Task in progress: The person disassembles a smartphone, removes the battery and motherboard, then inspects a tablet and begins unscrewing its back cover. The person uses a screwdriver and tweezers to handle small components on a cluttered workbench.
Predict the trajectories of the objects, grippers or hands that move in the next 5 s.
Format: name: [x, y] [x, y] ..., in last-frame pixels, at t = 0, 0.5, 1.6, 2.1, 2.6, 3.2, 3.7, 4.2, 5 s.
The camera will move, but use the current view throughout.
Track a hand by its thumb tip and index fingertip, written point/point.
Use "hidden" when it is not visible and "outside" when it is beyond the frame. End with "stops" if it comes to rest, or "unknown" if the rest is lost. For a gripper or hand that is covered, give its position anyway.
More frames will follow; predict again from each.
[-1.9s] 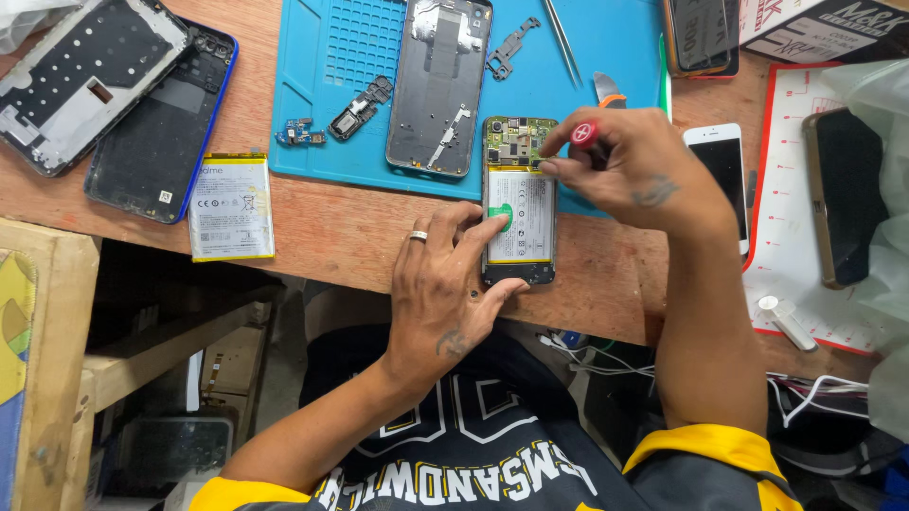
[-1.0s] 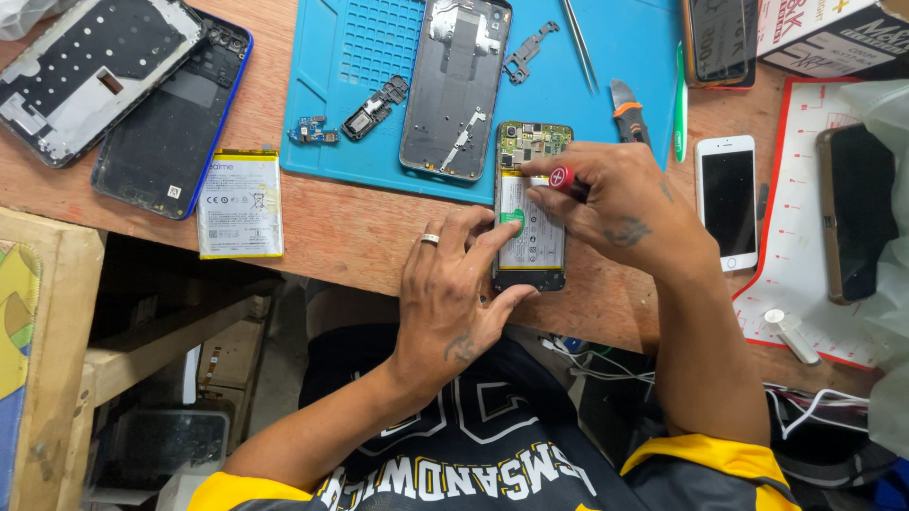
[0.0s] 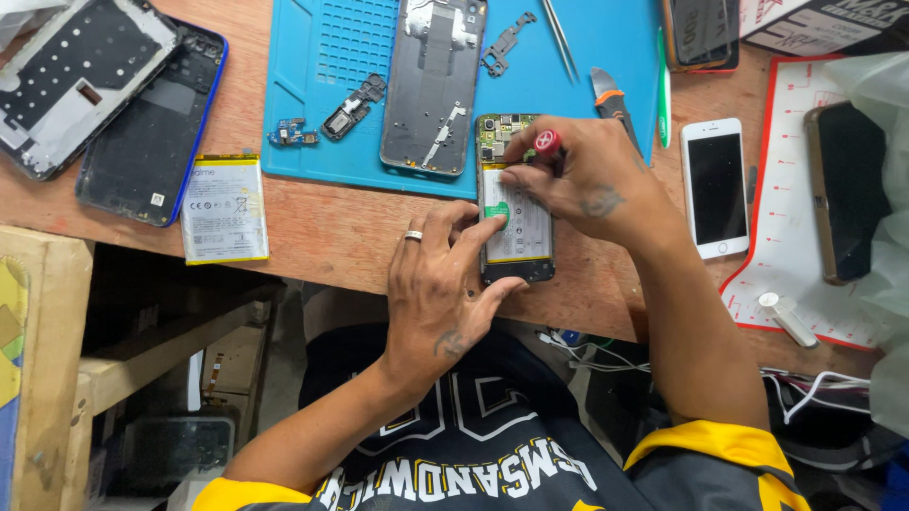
red-capped screwdriver: [551, 149] [607, 126] [596, 112] [590, 134] [586, 128] [593, 122] [584, 135] [596, 111] [612, 119]
green motherboard with copper shield: [508, 136] [508, 136] [513, 143] [513, 142] [513, 142] [513, 142] [515, 139] [521, 143] [528, 132]
right hand: [504, 177]/[511, 153] [559, 140]/[561, 117] [560, 114]/[550, 113] [553, 160]/[556, 142] [547, 163]/[559, 148] [558, 156]/[572, 152] [550, 149]/[544, 111] [559, 142]/[570, 118] [567, 135]/[579, 132]

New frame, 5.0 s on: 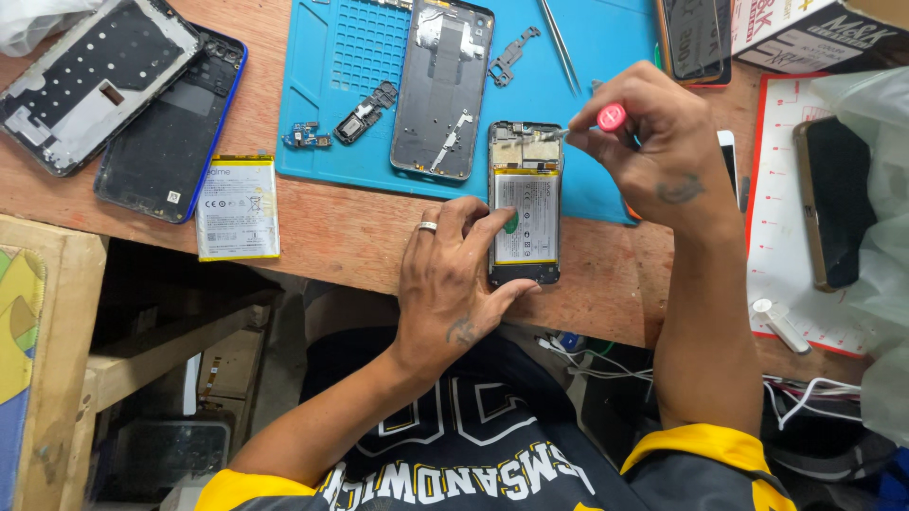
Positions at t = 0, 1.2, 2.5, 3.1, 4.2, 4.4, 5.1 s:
red-capped screwdriver: [618, 124] [594, 115] hidden [629, 86] stops
green motherboard with copper shield: [537, 136] [471, 193] [504, 116] [492, 127] stops
left hand: [533, 291]/[505, 215] [464, 237]/[444, 175] [501, 108]/[488, 65] [503, 113]/[476, 88] [500, 112]/[488, 77] [500, 114]/[488, 77] [496, 124]/[491, 75]
right hand: [575, 139]/[586, 136] [585, 129]/[587, 79] [558, 138]/[545, 110] [550, 138]/[539, 109] [550, 138]/[538, 116] stops

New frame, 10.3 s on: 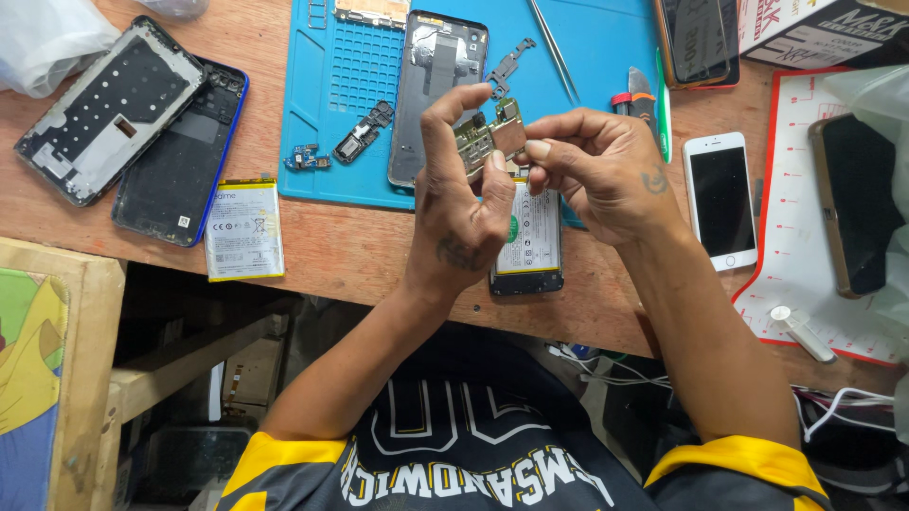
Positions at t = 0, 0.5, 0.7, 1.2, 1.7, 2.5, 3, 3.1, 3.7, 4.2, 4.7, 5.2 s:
green motherboard with copper shield: [490, 139] [486, 141] [491, 145] [499, 140] [493, 159] [530, 185] [581, 117] [567, 116] [547, 107] [552, 101] [526, 140] [518, 159]
left hand: [494, 161]/[476, 95] [488, 150]/[471, 89] [491, 155]/[479, 87] [491, 166]/[481, 101] [489, 168]/[470, 102] [504, 196]/[480, 131] [469, 175]/[472, 155] [470, 171]/[472, 154] [472, 164]/[480, 147] [471, 166]/[475, 148] [485, 167]/[470, 126] [489, 166]/[482, 150]
right hand: [540, 144]/[533, 133] [540, 150]/[530, 135] [542, 151]/[535, 136] [548, 145]/[541, 133] [542, 161]/[529, 143] [568, 172]/[559, 152] [605, 120]/[610, 113] [591, 123]/[599, 116] [564, 133]/[587, 92] [578, 120]/[588, 107] [560, 149]/[560, 123] [559, 155]/[565, 121]

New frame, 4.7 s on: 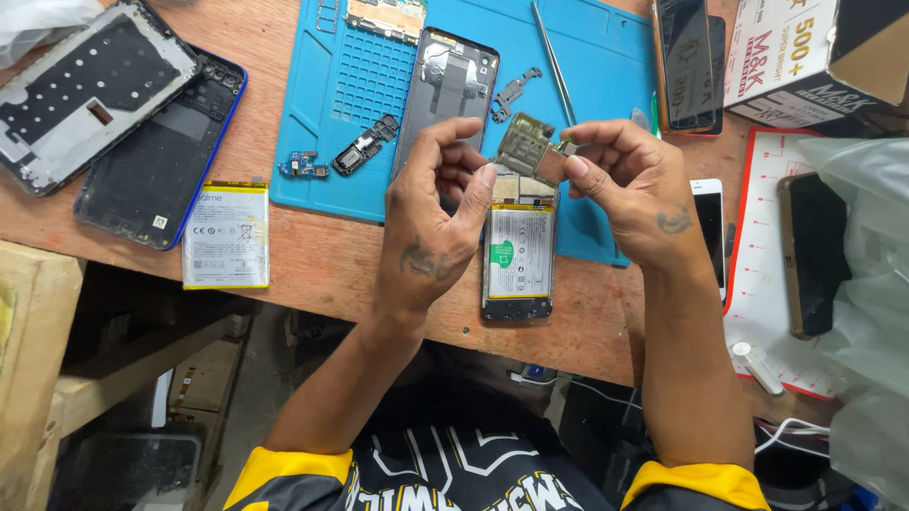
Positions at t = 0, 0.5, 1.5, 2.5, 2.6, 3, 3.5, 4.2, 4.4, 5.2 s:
green motherboard with copper shield: [535, 150] [532, 167] [523, 183] [545, 223] [544, 231] [545, 228] [547, 224] [547, 224] [547, 224] [544, 164]
open phone chassis with battery: [520, 241] [520, 241] [559, 239] [577, 237] [570, 235] [541, 227] [492, 201] [449, 196] [428, 188] [443, 193]
left hand: [494, 173]/[481, 130] [498, 173]/[491, 156] [499, 178]/[494, 154] [533, 202]/[528, 194] [532, 203]/[533, 207] [529, 275]/[524, 255] [486, 252]/[481, 233] [448, 241]/[449, 235] [427, 236]/[430, 231] [444, 240]/[444, 234]
right hand: [566, 163]/[567, 137] [567, 168]/[575, 135] [578, 236]/[605, 170] [618, 217]/[613, 150] [608, 215]/[607, 152] [574, 208]/[587, 143] [536, 272]/[515, 223] [608, 142]/[611, 132] [538, 211]/[548, 169] [534, 153]/[564, 109]

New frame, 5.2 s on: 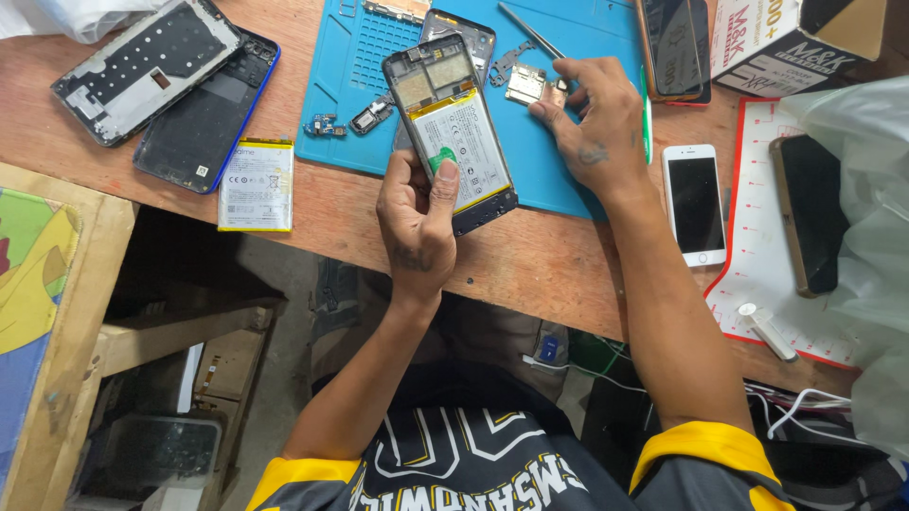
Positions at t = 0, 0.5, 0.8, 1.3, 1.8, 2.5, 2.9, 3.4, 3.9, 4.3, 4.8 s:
green motherboard with copper shield: [537, 89] [531, 99] [525, 100] [530, 93] [526, 92] [548, 108] [528, 98] [537, 105] [474, 16] [439, 31] [496, 60]
open phone chassis with battery: [449, 135] [400, 126] [393, 127] [361, 135] [365, 133] [347, 135] [351, 132] [355, 130] [361, 128] [393, 119] [444, 74]
flat dark metal bracket: [508, 62] [508, 62] [508, 62] [508, 62] [497, 80] [513, 100] [507, 94] [512, 100] [447, 22] hidden hidden
left hand: [449, 164]/[449, 165] [401, 159]/[408, 152] [395, 160]/[403, 159] [361, 173]/[370, 168] [367, 169]/[377, 165] [352, 172]/[361, 168] [357, 171]/[370, 168] [362, 170]/[373, 167] [367, 167]/[374, 156] [392, 153]/[404, 147] [432, 86]/[424, 67]
right hand: [531, 107]/[556, 64] [529, 119]/[543, 66] [512, 116]/[534, 53] [511, 113]/[545, 59] [500, 108]/[535, 77] [528, 120]/[545, 83] [508, 119]/[534, 64] [519, 122]/[528, 80] [458, 48]/outside [464, 44]/outside [554, 144]/[568, 112]

